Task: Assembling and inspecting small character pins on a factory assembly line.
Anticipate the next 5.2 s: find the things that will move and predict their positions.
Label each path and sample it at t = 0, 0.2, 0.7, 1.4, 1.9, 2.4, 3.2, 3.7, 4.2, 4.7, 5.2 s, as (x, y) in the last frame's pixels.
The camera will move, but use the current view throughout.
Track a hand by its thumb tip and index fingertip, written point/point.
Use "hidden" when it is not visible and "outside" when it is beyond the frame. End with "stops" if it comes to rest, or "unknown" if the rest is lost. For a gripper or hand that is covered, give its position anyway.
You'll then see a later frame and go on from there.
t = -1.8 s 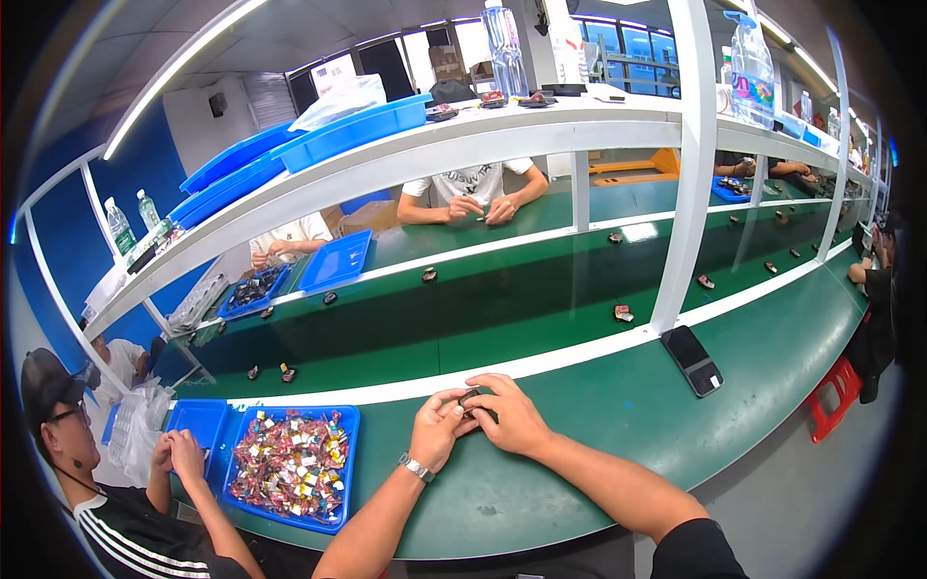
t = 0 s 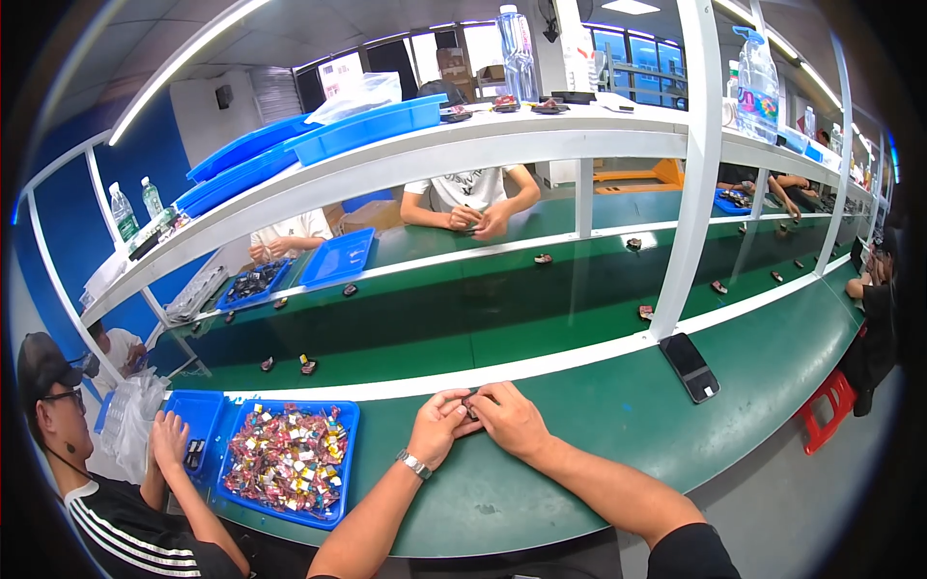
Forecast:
small black pin assembly with red wires: (471, 407) (471, 406) (471, 406) (471, 408) (472, 401) (499, 380) (547, 352) stops
small black pin assembly with yellow-white tab: (307, 366) (307, 366) (307, 366) (307, 366) (307, 366) (307, 366) (307, 366) (360, 362) outside outside outside
left hand: (463, 408)/(467, 394) (464, 408)/(468, 393) (464, 409)/(469, 394) (462, 408)/(464, 394) (455, 406)/(456, 391) (456, 395)/(455, 379) (423, 372)/(417, 362) (362, 358)/(355, 352) (436, 444)/(427, 420) (436, 443)/(426, 416) (475, 437)/(475, 397)
right hand: (480, 411)/(477, 404) (481, 411)/(477, 402) (479, 408)/(480, 402) (479, 414)/(476, 406) (467, 422)/(466, 399) (500, 379)/(502, 359) (513, 385)/(512, 367) (505, 384)/(503, 369) (565, 452)/(561, 438) (603, 456)/(600, 447) (519, 416)/(508, 405)

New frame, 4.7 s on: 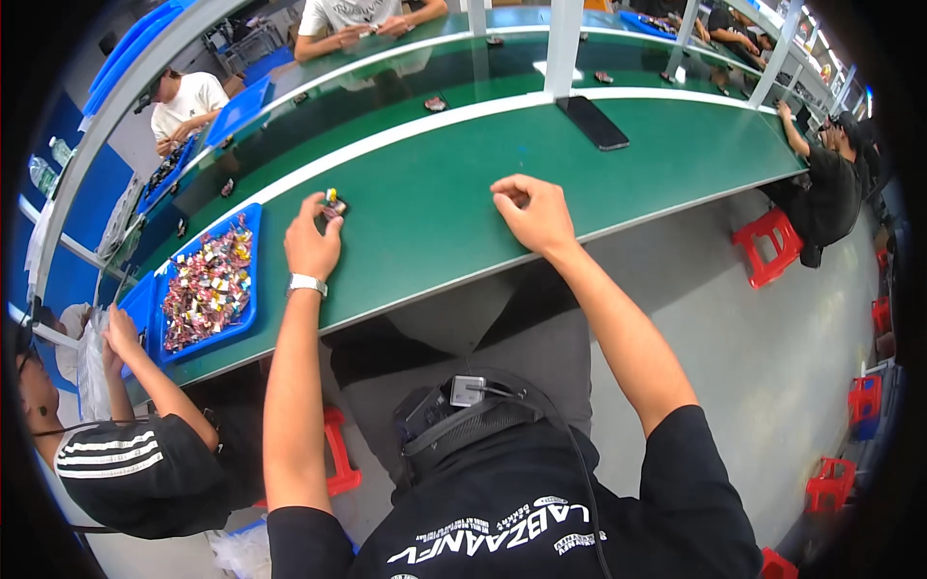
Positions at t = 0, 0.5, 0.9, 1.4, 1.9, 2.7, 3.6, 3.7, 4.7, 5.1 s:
small black pin assembly with yellow-white tab: (333, 206) (344, 158) (307, 136) (324, 131) (331, 126) (338, 136) (338, 142) (337, 143) (336, 145) (340, 150)
left hand: (336, 219)/(322, 194) (370, 202)/(364, 162) (372, 198)/(361, 158) (363, 195)/(365, 167) (358, 179)/(364, 165) (367, 187)/(372, 177) (360, 189)/(363, 176) stops
right hand: (501, 197)/(498, 190) (405, 164)/(392, 154) (385, 179)/(362, 171) (379, 186)/(372, 178) (374, 185)/(370, 178) (378, 191)/(373, 187) (371, 193)/(362, 185) (371, 195)/(361, 186) (371, 181)/(366, 173) (371, 183)/(368, 173)

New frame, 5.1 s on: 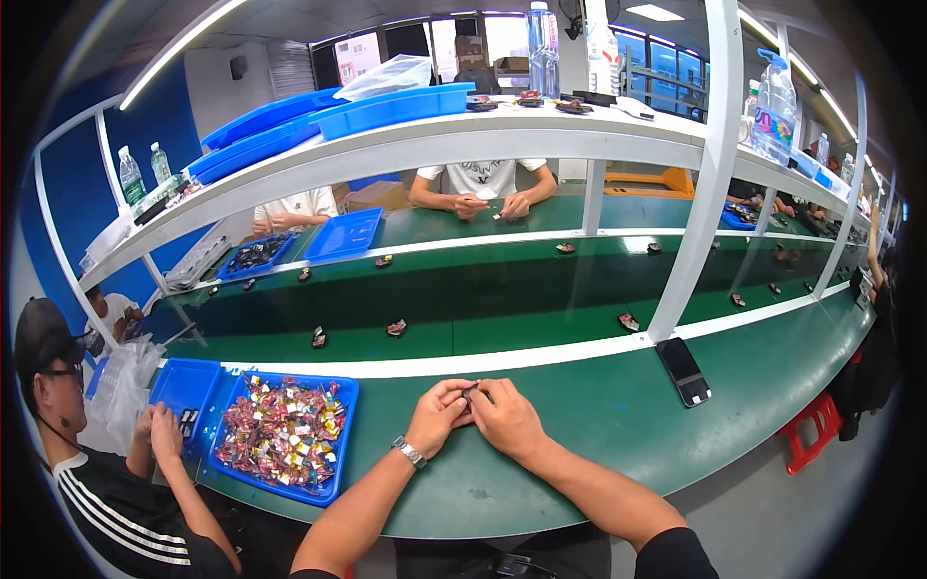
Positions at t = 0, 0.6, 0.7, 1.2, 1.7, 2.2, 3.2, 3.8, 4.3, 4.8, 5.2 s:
small black pin assembly with yellow-white tab: (469, 397) (473, 394) (468, 397) (474, 407) (477, 407) (548, 323) (587, 326) stops
small black pin assembly with red wires: (395, 329) (395, 329) (395, 329) (395, 329) (395, 329) (395, 329) (472, 420) (488, 407) (474, 430) (476, 425) (490, 411)
left hand: (465, 400)/(470, 386) (461, 400)/(466, 387) (460, 400)/(466, 387) (466, 398)/(466, 390) (469, 404)/(469, 391) (463, 392)/(466, 386) (464, 384)/(478, 391) (463, 396)/(468, 379) (465, 391)/(469, 359) (456, 386)/(458, 361) (467, 382)/(470, 373)
right hand: (477, 406)/(477, 396) (474, 406)/(474, 396) (471, 406)/(472, 397) (478, 399)/(479, 386) (480, 400)/(477, 386) (550, 321)/(558, 312) (490, 422)/(476, 371) (481, 407)/(479, 391) (519, 386)/(514, 379) (575, 385)/(570, 378) (483, 387)/(473, 373)

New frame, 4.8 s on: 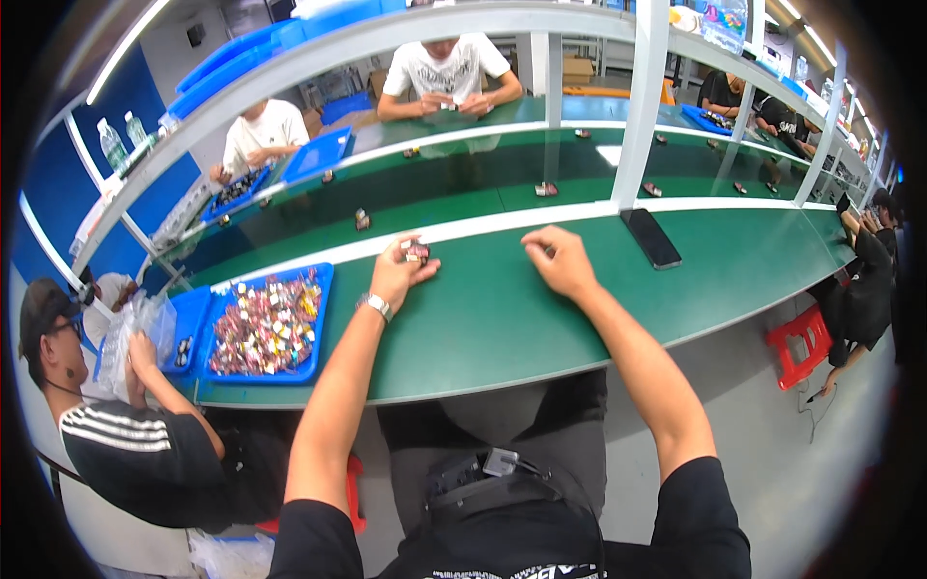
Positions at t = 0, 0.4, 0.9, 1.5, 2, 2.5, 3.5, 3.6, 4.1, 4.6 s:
small black pin assembly with red wires: (417, 253) (427, 249) (432, 249) (436, 253) (435, 258) (438, 261) (439, 260) (438, 258) stops
left hand: (420, 260)/(421, 236) (431, 257)/(433, 249) (437, 262)/(443, 245) (438, 268)/(445, 249) (440, 269)/(446, 251) (442, 272)/(447, 256) (434, 264)/(442, 254) stops
right hand: (531, 247)/(526, 241) (443, 253)/(431, 240) (447, 265)/(437, 253) (452, 273)/(446, 261) (453, 275)/(448, 266) (452, 273)/(448, 269) (444, 273)/(442, 266) (442, 272)/(440, 266) (438, 269)/(433, 262) (440, 270)/(434, 259)

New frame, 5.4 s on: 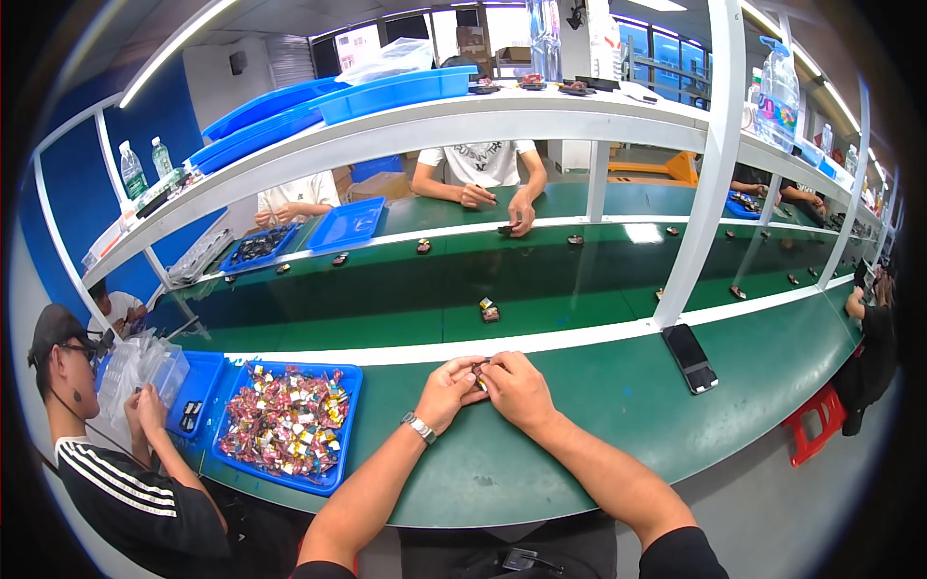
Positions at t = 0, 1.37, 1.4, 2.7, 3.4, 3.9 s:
small black pin assembly with red wires: (481, 376) (565, 308) (566, 311) (642, 308) stops
small black pin assembly with yellow-white tab: (490, 311) (490, 311) (490, 311) (781, 462) (697, 440) (475, 384)
left hand: (475, 373)/(482, 360) (468, 369)/(470, 355) (469, 370)/(472, 357) (465, 358)/(471, 353) (461, 359)/(466, 353) (453, 353)/(474, 357)
right hand: (488, 377)/(487, 372) (563, 305)/(570, 300) (565, 306)/(572, 300) (694, 417)/(707, 389) (627, 417)/(637, 383) (494, 383)/(477, 353)

